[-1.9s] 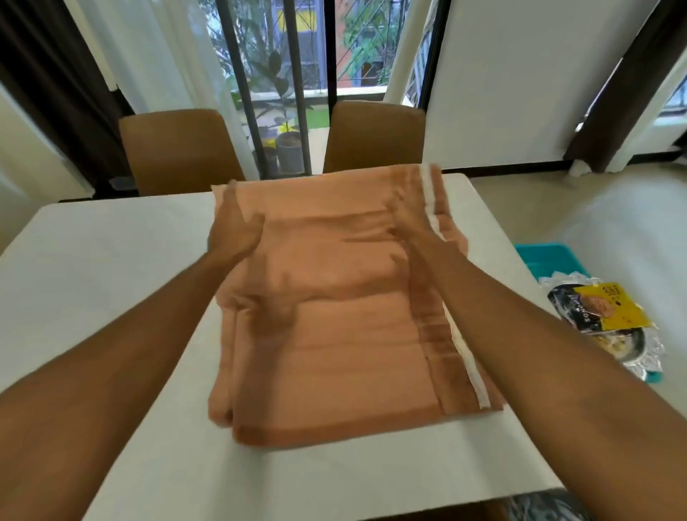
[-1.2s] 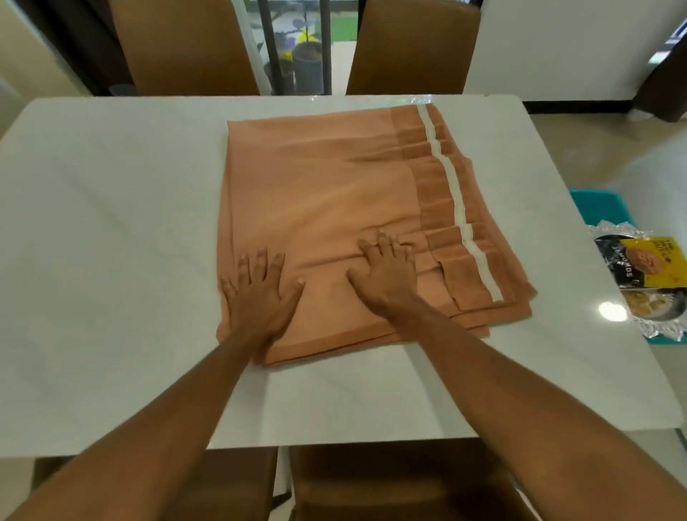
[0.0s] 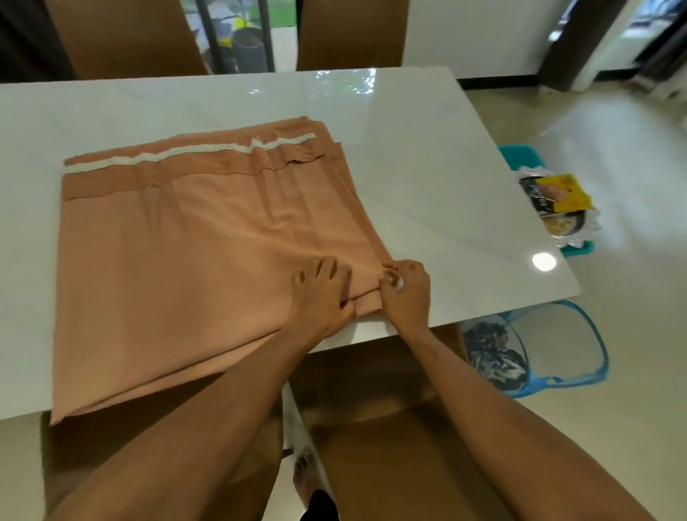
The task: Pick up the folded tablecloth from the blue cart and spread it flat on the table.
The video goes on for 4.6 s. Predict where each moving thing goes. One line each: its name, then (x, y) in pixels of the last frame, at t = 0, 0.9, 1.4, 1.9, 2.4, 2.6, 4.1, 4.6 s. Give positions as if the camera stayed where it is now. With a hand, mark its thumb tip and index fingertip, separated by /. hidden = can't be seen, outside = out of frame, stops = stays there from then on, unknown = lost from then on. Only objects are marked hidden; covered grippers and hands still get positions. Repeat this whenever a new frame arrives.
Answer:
peach tablecloth: (209, 258) (245, 243) (223, 254) (174, 264) (212, 264) (225, 263) (177, 254) (176, 246)
left hand: (355, 303)/(347, 274) (179, 188)/(186, 183) (22, 261)/(30, 256) outside (124, 206)/(118, 183) (87, 228)/(78, 207) (18, 243)/outside (51, 306)/(0, 303)
right hand: (385, 277)/(387, 268) (296, 282)/(301, 251) (236, 264)/(238, 244) (191, 219)/(193, 205) (203, 198)/(212, 185) (231, 199)/(240, 184) (193, 196)/(215, 179) unknown

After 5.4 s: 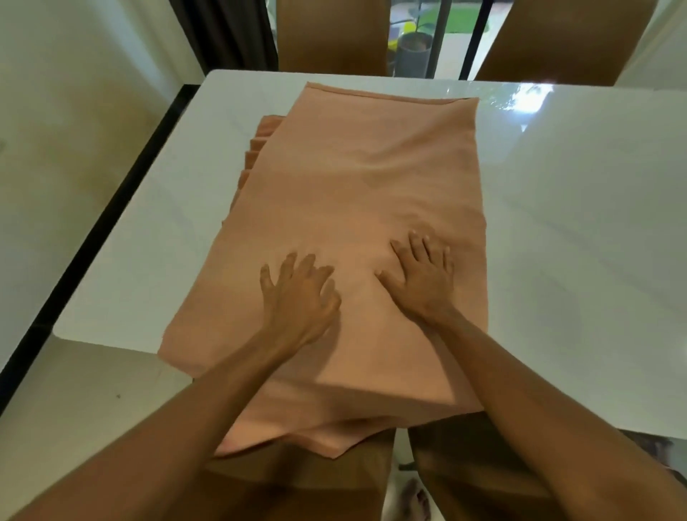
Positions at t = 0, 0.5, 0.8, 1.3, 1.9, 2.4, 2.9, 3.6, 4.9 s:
peach tablecloth: (354, 258) (355, 240) (361, 231) (343, 230) (332, 240) (328, 257) (353, 265) (405, 265) (384, 231)
left hand: (335, 288)/(329, 265) (355, 250)/(341, 223) (362, 204)/(348, 180) (251, 260)/(245, 241) (181, 283)/(186, 291) (229, 380)/(232, 342) (311, 353)/(310, 340) (360, 361)/(321, 309) (372, 196)/(357, 176)
right hand: (380, 272)/(393, 245) (386, 217)/(402, 194) (390, 173)/(402, 160) (341, 213)/(355, 193) (238, 319)/(244, 287) (236, 298)/(242, 284) (348, 296)/(336, 260) (618, 301)/(604, 288) (418, 186)/(431, 161)

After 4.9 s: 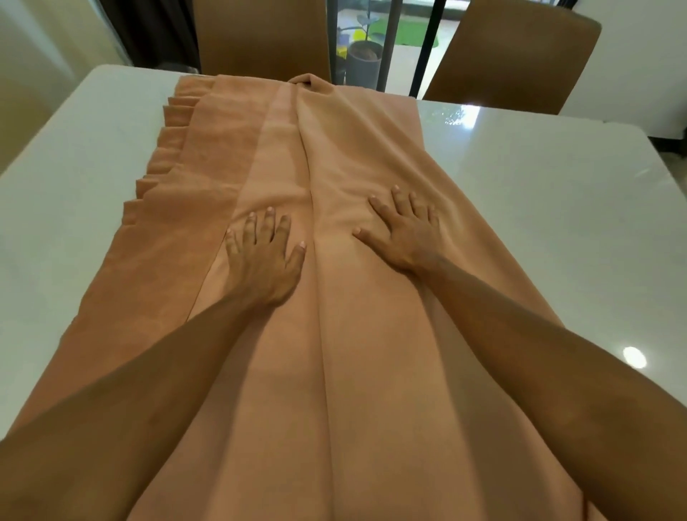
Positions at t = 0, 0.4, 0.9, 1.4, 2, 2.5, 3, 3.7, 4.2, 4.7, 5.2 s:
peach tablecloth: (317, 285) (349, 291) (379, 282) (386, 245) (427, 241) (427, 242) (399, 286) (435, 247) (424, 244) (433, 229) (424, 244)
left hand: (300, 242)/(283, 214) (298, 244)/(279, 218) (329, 219)/(315, 202) (386, 162)/(373, 144) (411, 157)/(396, 135) (411, 158)/(393, 137) (352, 216)/(327, 200) (471, 170)/(457, 144) (440, 185)/(428, 158) (448, 148)/(434, 123) (421, 181)/(409, 169)
right hand: (358, 230)/(374, 196) (459, 254)/(471, 224) (486, 212)/(482, 203) (444, 161)/(459, 140) (469, 156)/(475, 146) (502, 152)/(525, 144) (455, 225)/(480, 207) (527, 162)/(535, 154) (500, 190)/(506, 176) (501, 151)/(508, 139) (482, 213)/(486, 194)

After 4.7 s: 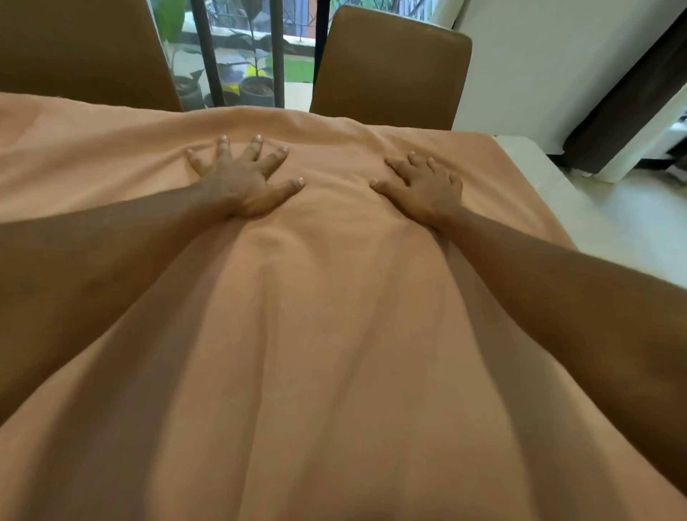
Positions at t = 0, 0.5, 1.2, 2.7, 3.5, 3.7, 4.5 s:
peach tablecloth: (311, 290) (280, 328) outside outside outside outside hidden
left hand: (303, 178)/(286, 147) (251, 233)/(247, 213) outside outside unknown
right hand: (377, 177)/(388, 161) (354, 270)/(361, 238) outside outside outside outside unknown

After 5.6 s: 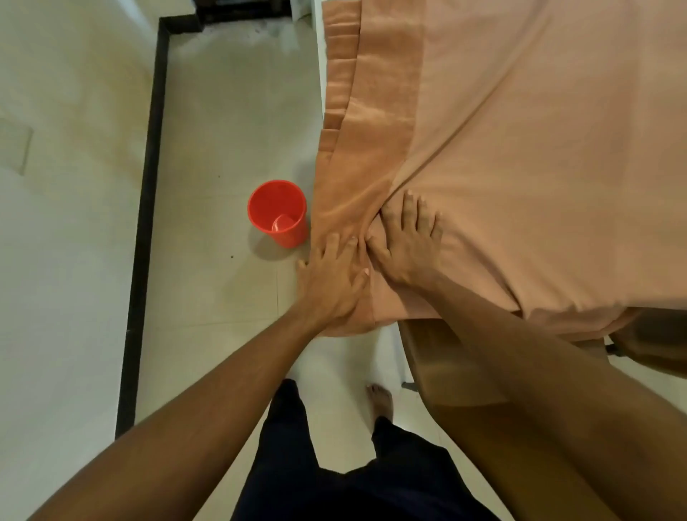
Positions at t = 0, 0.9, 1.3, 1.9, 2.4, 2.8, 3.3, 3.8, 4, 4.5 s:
peach tablecloth: (505, 161) (477, 108) (470, 85) (430, 42) (406, 43) (439, 57) (438, 46) (439, 40) (434, 32) (413, 34)
left hand: (366, 266)/(353, 236) (346, 95)/(348, 80) (367, 45)/(364, 21) (325, 19)/outside (292, 3)/outside (343, 11)/outside (325, 7)/outside (293, 23)/(295, 42) (294, 27)/(301, 37) outside
right hand: (372, 235)/(388, 202) (385, 75)/(402, 68) (367, 53)/(391, 45) (326, 30)/(350, 19) (272, 49)/(304, 31) (350, 38)/(377, 30) (326, 19)/(357, 11) (324, 2)/outside (324, 2)/outside outside

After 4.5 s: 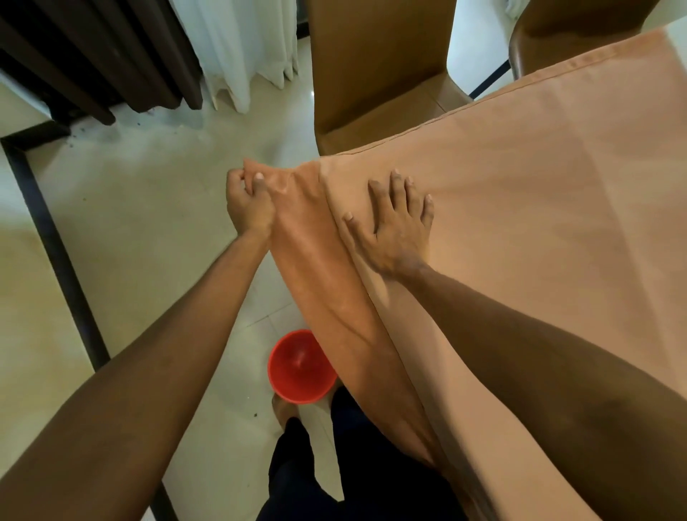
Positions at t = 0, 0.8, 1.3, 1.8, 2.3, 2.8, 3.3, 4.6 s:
peach tablecloth: (510, 247) (596, 382) (612, 347) (653, 369) (634, 408) (654, 415) outside outside
left hand: (255, 177)/(252, 182) (360, 84)/(361, 79) (461, 330)/(449, 287) (465, 322)/(454, 278) (499, 446)/(499, 402) (494, 457)/(490, 406) outside/(513, 458) outside/(546, 493)
right hand: (352, 212)/(374, 184) (457, 311)/(452, 303) (512, 327)/(563, 287) (644, 374)/(626, 336) (535, 508)/(517, 471) outside outside outside

